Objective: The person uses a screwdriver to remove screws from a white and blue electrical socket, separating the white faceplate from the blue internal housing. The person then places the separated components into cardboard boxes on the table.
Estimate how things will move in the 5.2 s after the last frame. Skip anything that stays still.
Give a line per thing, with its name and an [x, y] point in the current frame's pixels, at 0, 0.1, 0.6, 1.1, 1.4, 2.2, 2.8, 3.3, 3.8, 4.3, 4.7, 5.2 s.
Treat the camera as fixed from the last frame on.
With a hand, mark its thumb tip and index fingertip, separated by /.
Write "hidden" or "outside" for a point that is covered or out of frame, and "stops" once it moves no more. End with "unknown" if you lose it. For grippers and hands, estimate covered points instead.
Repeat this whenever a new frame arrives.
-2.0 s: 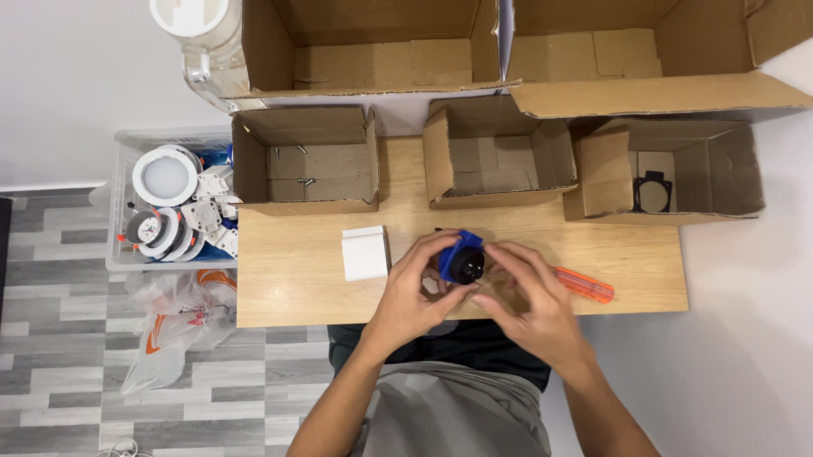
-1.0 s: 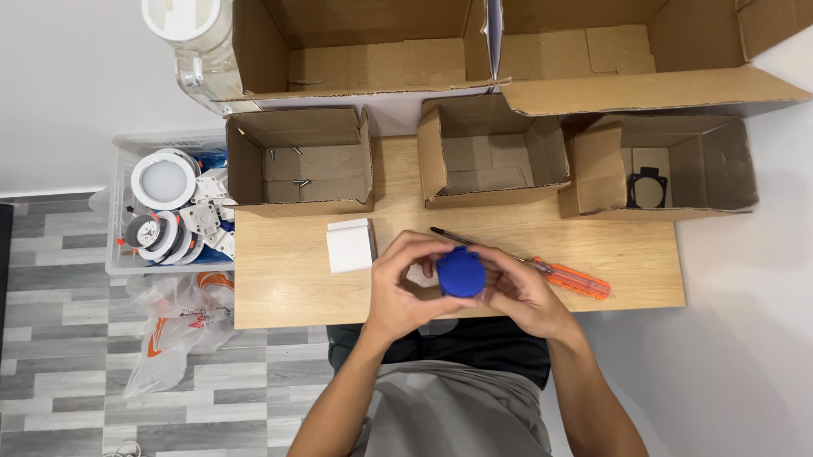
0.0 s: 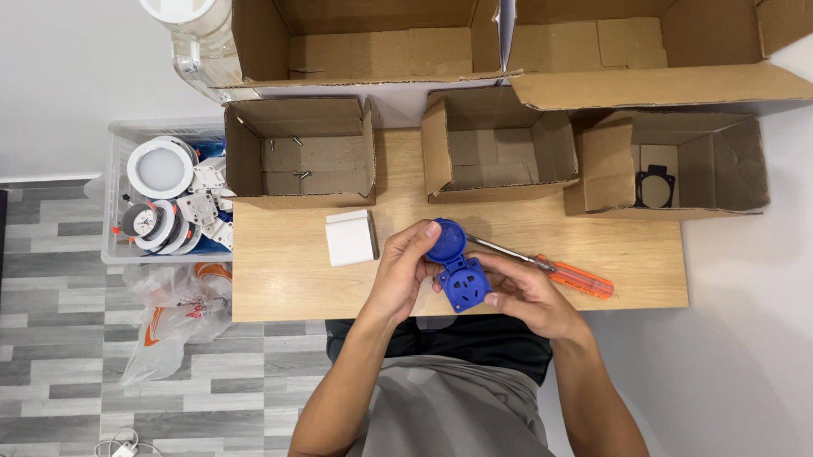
left hand: [439, 226]/[453, 236] [441, 228]/[454, 238] [442, 228]/[459, 238] [442, 229]/[456, 242] [443, 232]/[459, 243] [442, 233]/[460, 246] [440, 232]/[460, 244] [441, 234]/[462, 244] [442, 236]/[462, 241] [465, 275]/[468, 239] [480, 300]/[473, 247] [481, 297]/[468, 234]
right hand: [484, 300]/[466, 254] [485, 301]/[468, 255] [484, 301]/[467, 253] [480, 300]/[464, 250] [478, 299]/[464, 249] [479, 301]/[463, 251] [478, 299]/[463, 247] [478, 299]/[464, 246] [478, 298]/[464, 247] [479, 294]/[464, 242] [496, 285]/[474, 237] [478, 294]/[480, 255]

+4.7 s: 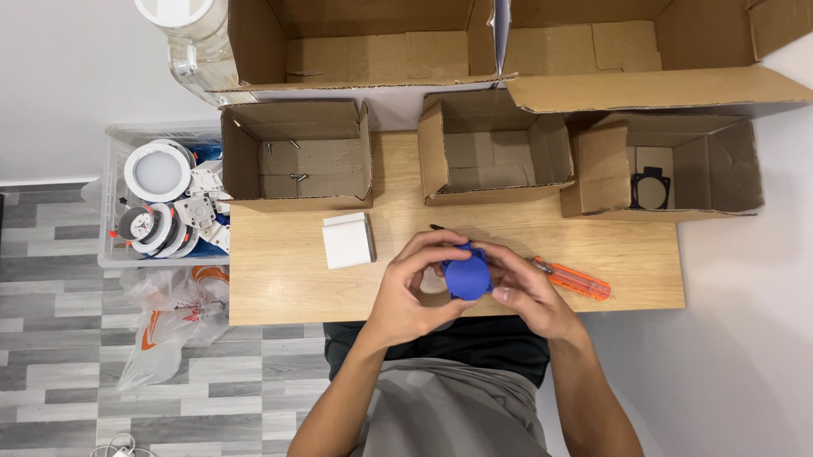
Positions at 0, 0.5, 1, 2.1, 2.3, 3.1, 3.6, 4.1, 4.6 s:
blue socket with flip lid and black back: [466, 274] [468, 271] [468, 272] [365, 18] outside [295, 58] stops
white square socket housing: [348, 240] [348, 240] [348, 240] [348, 240] [348, 240] [348, 240] [422, 276] [447, 263] [445, 259]
left hand: [478, 305]/[470, 252] [479, 302]/[465, 239] [480, 309]/[463, 251] [390, 52]/outside [378, 5]/outside [374, 290]/[340, 229] [428, 328]/[407, 249] [438, 307]/[426, 241] [436, 288]/[428, 234]
right hand: [493, 289]/[472, 241] [476, 298]/[478, 260] [478, 303]/[484, 243] [460, 301]/[469, 269] [457, 303]/[466, 274] [455, 302]/[457, 281] [457, 284]/[444, 239] [470, 278]/[470, 229] [452, 289]/[467, 259]

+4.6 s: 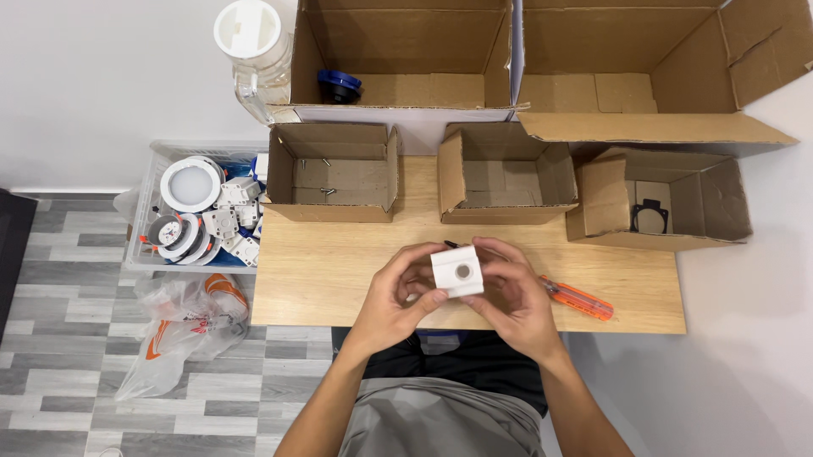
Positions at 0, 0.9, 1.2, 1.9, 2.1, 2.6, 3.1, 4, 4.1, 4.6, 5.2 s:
white square socket housing: [457, 272] [467, 284] [463, 285] [465, 292] [467, 287] [464, 286] [461, 293] [469, 286] [469, 288] [443, 316] [589, 52]
left hand: [450, 294]/[444, 245] [461, 317]/[448, 246] [453, 302]/[448, 246] [459, 329]/[459, 274] [456, 321]/[448, 250] [456, 314]/[443, 249] [459, 321]/[448, 266] [456, 321]/[451, 264] [460, 328]/[452, 265] [438, 336]/[447, 286] [444, 304]/[443, 276]
right hand: [464, 297]/[480, 268] [482, 311]/[484, 255] [473, 315]/[476, 271] [483, 304]/[480, 253] [481, 310]/[487, 259] [469, 322]/[493, 264] [465, 327]/[488, 258] [488, 303]/[494, 249] [486, 309]/[497, 252] [459, 331]/[448, 284] [581, 94]/[614, 15]

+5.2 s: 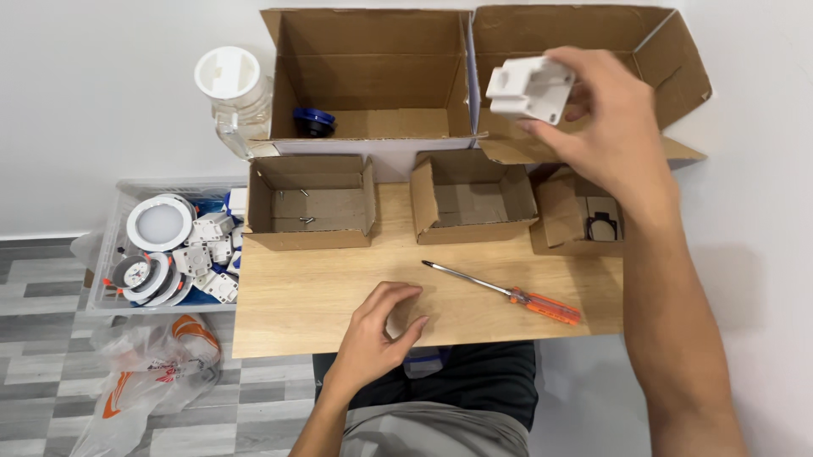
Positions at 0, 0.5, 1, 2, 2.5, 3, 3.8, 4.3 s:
white square socket housing: [531, 89] [500, 136] stops
assembled white and blue socket: hidden hidden hidden hidden [150, 273] [363, 295] [425, 302] [428, 299]
left hand: [424, 320]/[421, 292] [420, 324]/[417, 301] [184, 374]/[203, 355] [209, 259]/[184, 249] [154, 284]/[155, 274] [373, 323]/[350, 274] [441, 324]/[419, 281] [437, 323]/[419, 280]
right hand: [527, 123]/[546, 59] [514, 139]/[509, 98] [399, 346]/[390, 327] [395, 325]/[389, 316] [397, 328]/[391, 320] [425, 331]/[420, 319] [456, 303]/[423, 296] [456, 302]/[429, 297]

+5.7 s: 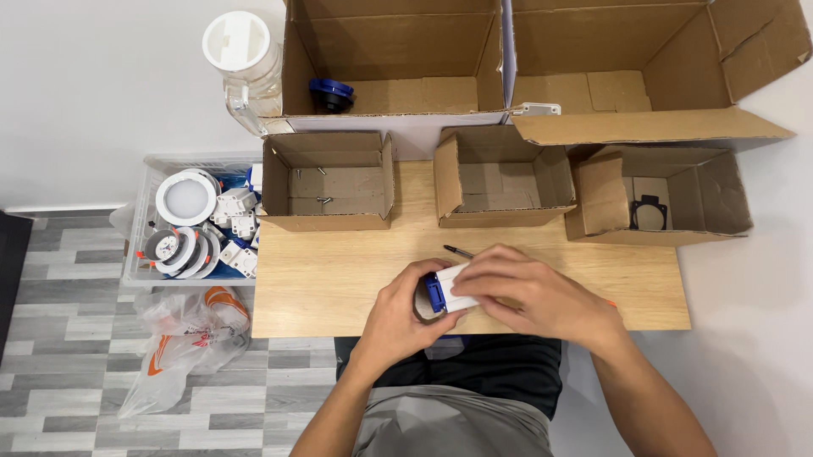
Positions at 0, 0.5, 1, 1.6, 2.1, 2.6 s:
small round white plug cap: hidden hidden [470, 284] [472, 284] [479, 280] [515, 234]
right hand: [474, 297]/[454, 297] [478, 302]/[445, 287] [475, 294]/[460, 285] [470, 294]/[462, 280] [473, 282]/[475, 276] [501, 234]/[504, 224]

